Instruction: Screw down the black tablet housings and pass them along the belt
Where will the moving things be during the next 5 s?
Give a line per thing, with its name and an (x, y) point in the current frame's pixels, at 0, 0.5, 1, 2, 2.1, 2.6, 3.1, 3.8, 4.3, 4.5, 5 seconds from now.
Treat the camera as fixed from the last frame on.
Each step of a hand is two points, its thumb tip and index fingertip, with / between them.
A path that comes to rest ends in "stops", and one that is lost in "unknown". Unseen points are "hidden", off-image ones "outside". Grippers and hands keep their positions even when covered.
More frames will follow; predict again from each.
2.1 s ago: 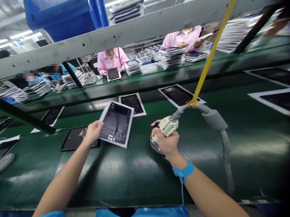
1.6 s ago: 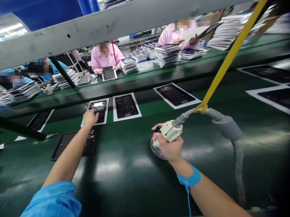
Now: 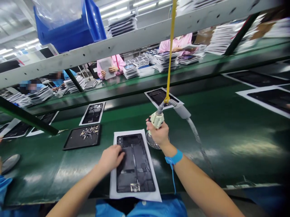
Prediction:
left hand: (123, 158)/(122, 160) (115, 149)/(115, 151) (114, 166)/(114, 171) (85, 134)/(85, 138) (84, 133)/(83, 137) (114, 139)/(116, 141) (119, 139)/(120, 141) stops

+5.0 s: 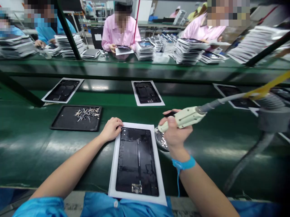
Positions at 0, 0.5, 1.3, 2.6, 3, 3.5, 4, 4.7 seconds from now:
corded electric screwdriver: (186, 118) (131, 114) (186, 116) (187, 117) (170, 135) (160, 148) (173, 137) (185, 123)
black tablet housing on white sheet: (137, 160) (135, 163) (136, 160) (137, 152) (136, 138) (135, 139) (136, 138) (136, 104)
left hand: (119, 126)/(123, 128) (122, 127)/(125, 128) (125, 125)/(128, 122) (135, 122)/(136, 120) (132, 113)/(131, 114) (132, 114)/(131, 115) (123, 135)/(115, 138) (120, 99)/(119, 101)
right hand: (166, 115)/(169, 113) (119, 116)/(121, 112) (167, 115)/(173, 110) (172, 115)/(177, 112) (155, 136)/(157, 127) (144, 153)/(142, 142) (156, 140)/(157, 130) (168, 123)/(172, 118)

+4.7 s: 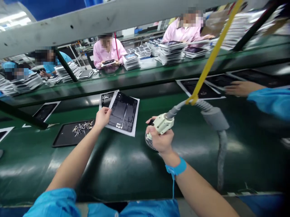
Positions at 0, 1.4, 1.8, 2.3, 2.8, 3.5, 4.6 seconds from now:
black tablet housing on white sheet: (123, 113) (126, 100) stops
black tablet housing on white sheet: (108, 99) (105, 103) (125, 158) (131, 169) stops
left hand: (111, 110)/(111, 112) (108, 113)/(110, 114) (134, 190)/(139, 188) (134, 192)/(137, 187) (79, 131)/(81, 131) (82, 129)/(82, 132) (108, 141)/(106, 142)

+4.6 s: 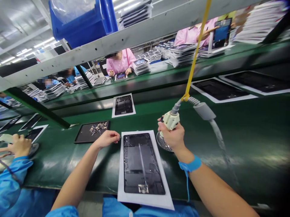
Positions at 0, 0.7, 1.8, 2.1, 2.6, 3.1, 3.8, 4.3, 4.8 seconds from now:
left hand: (120, 139)/(119, 140) (122, 136)/(124, 136) (123, 139)/(124, 140) stops

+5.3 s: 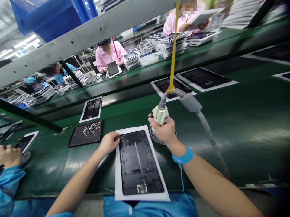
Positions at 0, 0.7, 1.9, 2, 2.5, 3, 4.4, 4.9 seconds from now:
corded electric screwdriver: (160, 115) (160, 115) (161, 115) (162, 115) (164, 116) (165, 115) (169, 112) (169, 113)
left hand: (118, 139)/(120, 138) (118, 138)/(121, 138) (123, 145)/(121, 140) (123, 144)/(121, 140) (119, 138)/(122, 138) (122, 141)/(123, 138) (121, 135)/(123, 136) (120, 135)/(122, 136)
right hand: (149, 119)/(151, 115) (149, 119)/(151, 115) (149, 119)/(152, 116) (150, 119)/(152, 115) (151, 119)/(153, 115) (151, 120)/(153, 115) (155, 115)/(160, 111) (155, 114)/(160, 110)

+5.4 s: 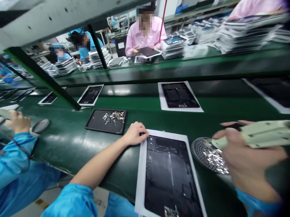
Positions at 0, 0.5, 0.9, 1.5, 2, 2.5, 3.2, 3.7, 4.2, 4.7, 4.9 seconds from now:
corded electric screwdriver: (258, 135) (178, 124) (167, 123) (162, 123) (166, 120) (261, 134) (253, 134) (279, 145) (210, 167) (205, 167) (209, 164)
black tablet housing on white sheet: (170, 178) (167, 176) (168, 180) (169, 181) (169, 179) (165, 174) (163, 146) stops
left hand: (148, 135)/(147, 136) (148, 136)/(149, 137) (147, 136)/(150, 137) (147, 136)/(150, 137) (146, 134)/(148, 135) (161, 134)/(158, 131) (161, 116)/(158, 118) (162, 116)/(159, 119) (163, 117)/(161, 119) (163, 117)/(161, 119) (160, 116)/(159, 115)
right hand: (219, 124)/(231, 125) (158, 123)/(162, 119) (150, 123)/(155, 118) (147, 124)/(151, 118) (152, 121)/(156, 116) (225, 128)/(233, 123) (218, 129)/(228, 123) (228, 136)/(236, 130) (184, 168)/(182, 153) (178, 167)/(181, 153) (186, 165)/(187, 150)

